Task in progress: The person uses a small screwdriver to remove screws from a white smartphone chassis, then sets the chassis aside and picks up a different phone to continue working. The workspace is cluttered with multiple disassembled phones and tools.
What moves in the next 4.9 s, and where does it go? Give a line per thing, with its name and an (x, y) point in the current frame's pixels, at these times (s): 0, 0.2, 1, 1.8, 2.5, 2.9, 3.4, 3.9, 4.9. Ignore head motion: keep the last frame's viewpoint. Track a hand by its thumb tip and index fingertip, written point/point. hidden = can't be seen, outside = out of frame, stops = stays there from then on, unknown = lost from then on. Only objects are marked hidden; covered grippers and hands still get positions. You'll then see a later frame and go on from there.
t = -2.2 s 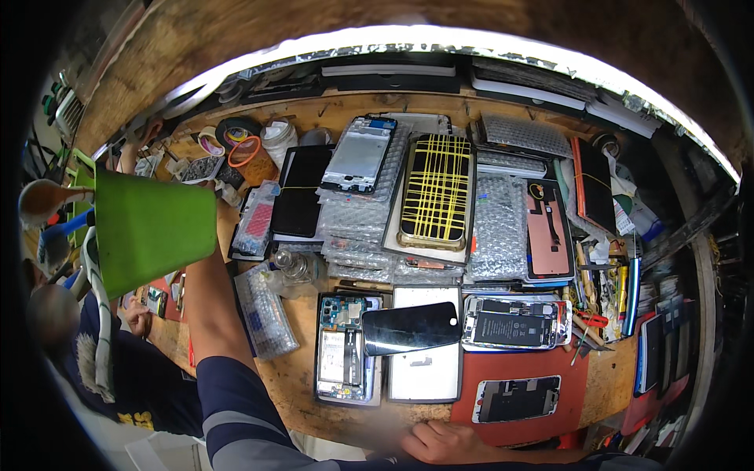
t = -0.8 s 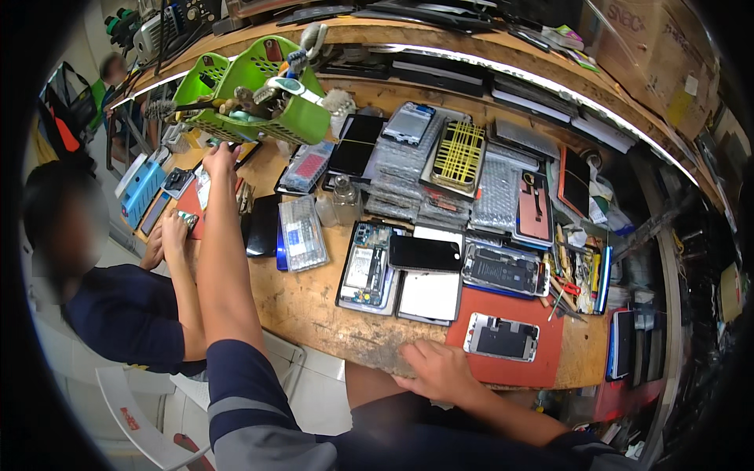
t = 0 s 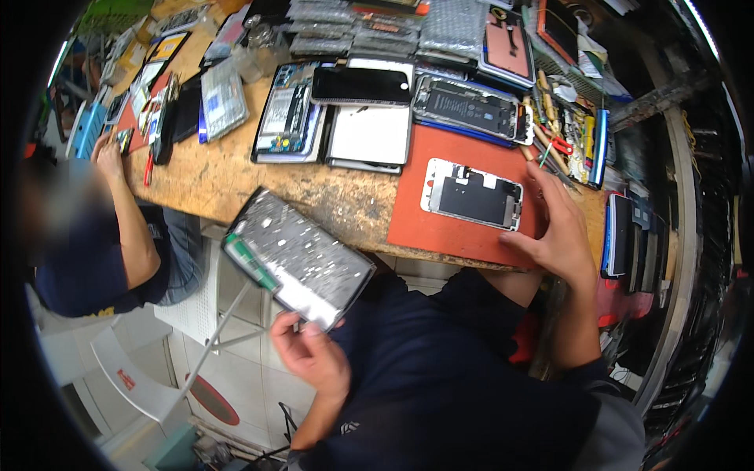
white phone screen assembly: (472, 194) (470, 198) (495, 215) (591, 227) (457, 239) (452, 245) (457, 246) (457, 242) (488, 217)
black tray of screws with green tube: (299, 258) (329, 236) (356, 228) (536, 190) stops
small brass screwdriver: hidden (533, 215) (555, 227) (629, 258) (535, 235) (606, 240) (538, 152) (533, 157) (516, 145)
left hand: (304, 325)/(288, 311) (353, 294)/(334, 287) (373, 282)/(356, 288) (538, 248)/(539, 232) (418, 219)/(421, 215) (425, 220)/(418, 220) (441, 219)/(426, 219) (442, 214)/(431, 212) (458, 189)/(455, 181)
right hand: (506, 229)/(528, 165) (507, 241)/(527, 179) (531, 235)/(533, 209) (624, 260)/(614, 238) (517, 257)/(525, 216) (631, 220)/(616, 217) (523, 149)/(537, 129) (522, 155)/(527, 129) (495, 140)/(509, 111)

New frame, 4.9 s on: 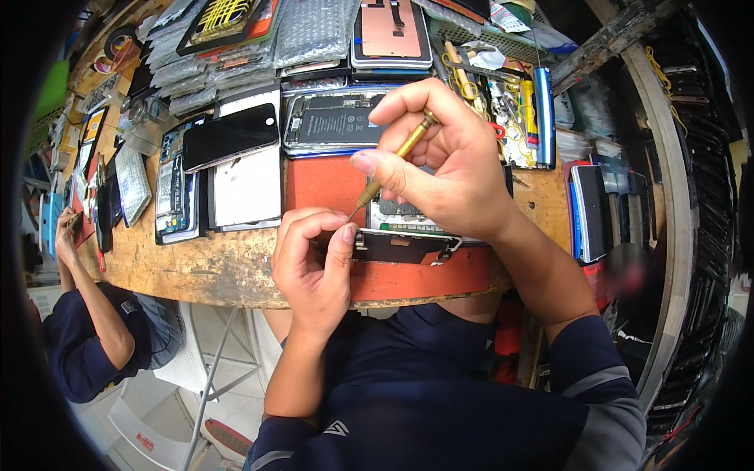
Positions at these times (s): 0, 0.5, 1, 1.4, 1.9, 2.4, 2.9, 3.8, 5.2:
white phone screen assembly: (398, 247) (396, 249) (394, 248) (384, 247) (372, 251) (366, 249) (372, 256) (379, 246) (417, 250)
small brass screwdriver: (395, 161) (399, 169) (397, 172) (400, 175) (390, 196) (352, 211) hidden hidden (455, 110)
left hand: (350, 226)/(341, 219) (347, 230)/(339, 225) (347, 229)/(339, 223) (344, 244)/(307, 213) (347, 246)/(314, 214) (347, 244)/(318, 212) (350, 244)/(322, 214) (350, 241)/(326, 210) (378, 204)/(378, 201)
right hand: (363, 164)/(376, 118) (367, 176)/(379, 122) (368, 177)/(376, 124) (372, 178)/(379, 122) (358, 205)/(343, 169) (337, 232)/(317, 197) (350, 251)/(306, 213) (347, 239)/(332, 196) (453, 87)/(476, 84)

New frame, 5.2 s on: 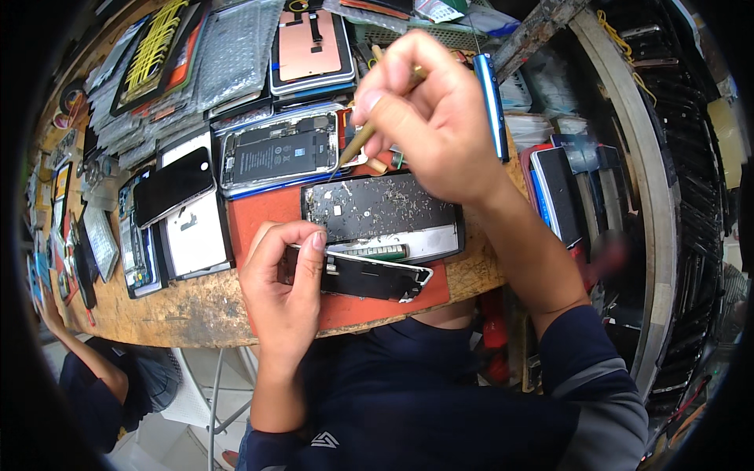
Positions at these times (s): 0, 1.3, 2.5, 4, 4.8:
white phone screen assembly: (363, 274) (299, 305) (287, 294) (276, 299) (272, 298)
small brass screwdriver: (370, 127) (336, 126) (183, 148) (227, 287) (221, 294)
left hand: (316, 234)/(316, 231) (255, 310)/(257, 297) (250, 295)/(248, 289) (248, 294)/(233, 293) (245, 295)/(233, 291)
right hand: (364, 101)/(389, 92) (334, 118)/(355, 96) (183, 142)/(181, 126) (236, 285)/(214, 275) (229, 289)/(208, 284)

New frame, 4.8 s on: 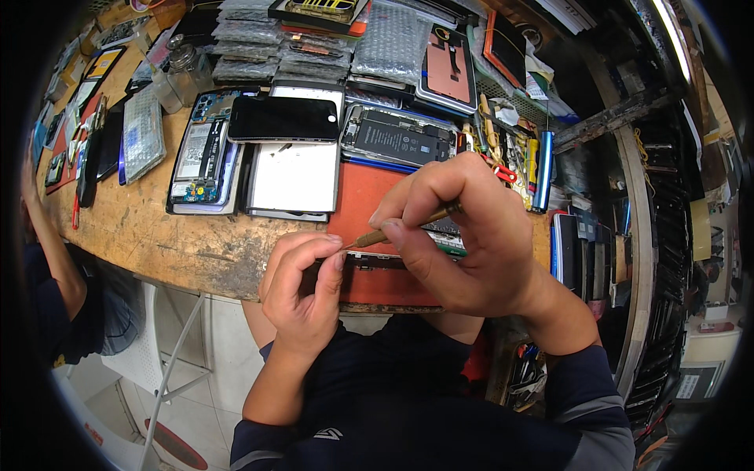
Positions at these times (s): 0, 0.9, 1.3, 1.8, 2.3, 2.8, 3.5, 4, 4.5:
white phone screen assembly: (375, 260) (373, 261) (374, 263) (371, 264) (328, 253) (364, 254) (381, 241) (379, 314) (418, 352)
small brass screwdriver: (401, 227) (398, 229) (406, 229) (389, 244) hidden hidden hidden hidden hidden
left hand: (339, 251)/(333, 243) (339, 251)/(332, 243) (348, 259)/(330, 229) (350, 262)/(337, 231) (345, 259)/(327, 227) (347, 253)/(325, 215) (331, 213)/(329, 183) (293, 314)/(302, 263) (333, 390)/(314, 287)
right hand: (397, 228)/(410, 211) (391, 229)/(405, 219) (404, 227)/(411, 216) (391, 250)/(378, 237) (384, 259)/(378, 231) (372, 243)/(359, 216) (416, 259)/(425, 248) (462, 318)/(452, 314) (484, 340)/(461, 343)

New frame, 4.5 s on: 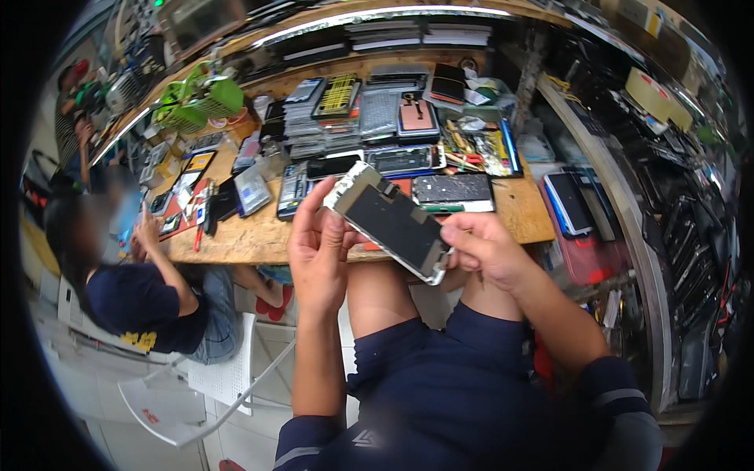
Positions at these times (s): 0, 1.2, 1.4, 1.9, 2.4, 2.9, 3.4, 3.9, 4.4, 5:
white phone screen assembly: (390, 223) hidden hidden hidden (406, 230) (405, 230) (405, 230) (403, 233) (403, 232) (397, 229)
small brass screwdriver: hidden (437, 189) (437, 191) (436, 196) (435, 201) (428, 193) (421, 185) (412, 193) (403, 190) (392, 186)
left hand: (339, 215)/(334, 184) (419, 239)/(421, 228) (418, 238)/(420, 228) (418, 238)/(421, 228) (432, 235)/(437, 217) (426, 233)/(429, 217) (396, 232)/(390, 221) (409, 237)/(395, 225) (409, 235)/(395, 224) (390, 227)/(383, 216)
right hand: (446, 229)/(438, 241) (428, 196)/(430, 183) (427, 202)/(432, 185) (428, 204)/(427, 188) (443, 201)/(432, 188) (443, 197)/(424, 182) (416, 191)/(403, 179) (413, 192)/(400, 182) (415, 202)/(410, 190) (389, 188)/(382, 181)

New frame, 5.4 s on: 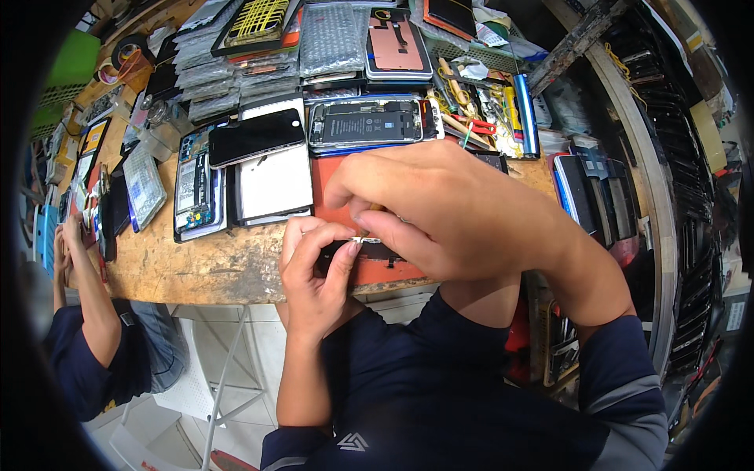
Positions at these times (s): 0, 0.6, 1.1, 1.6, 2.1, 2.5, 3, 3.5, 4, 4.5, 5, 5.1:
white phone screen assembly: (372, 250) (372, 250) (383, 248) (358, 254) (417, 257) (400, 266) (400, 261) (391, 266) (388, 261) (394, 255) (394, 268) (393, 269)
small brass screwdriver: (398, 218) hidden hidden hidden (543, 230) (519, 239) (505, 89) (510, 114) (493, 104) (494, 130) (500, 133) (495, 138)
left hand: (357, 244)/(350, 233) (358, 244)/(350, 233) (341, 241)/(339, 235) (373, 257)/(271, 179) (381, 265)/(415, 230) (393, 273)/(369, 261) (394, 265)/(364, 249) (373, 265)/(350, 245) (369, 261)/(351, 240) (375, 254)/(359, 235) (372, 274)/(354, 251) (372, 277)/(354, 252)
right hand: (368, 224)/(359, 206) (366, 233)/(350, 209) (416, 182)/(392, 149) (414, 292)/(420, 279) (541, 222)/(522, 210) (518, 239)/(529, 227) (495, 83)/(506, 79) (507, 92)/(505, 83) (493, 105)/(489, 99) (486, 102)/(479, 94) (483, 107)/(479, 99) (479, 113)/(474, 105)

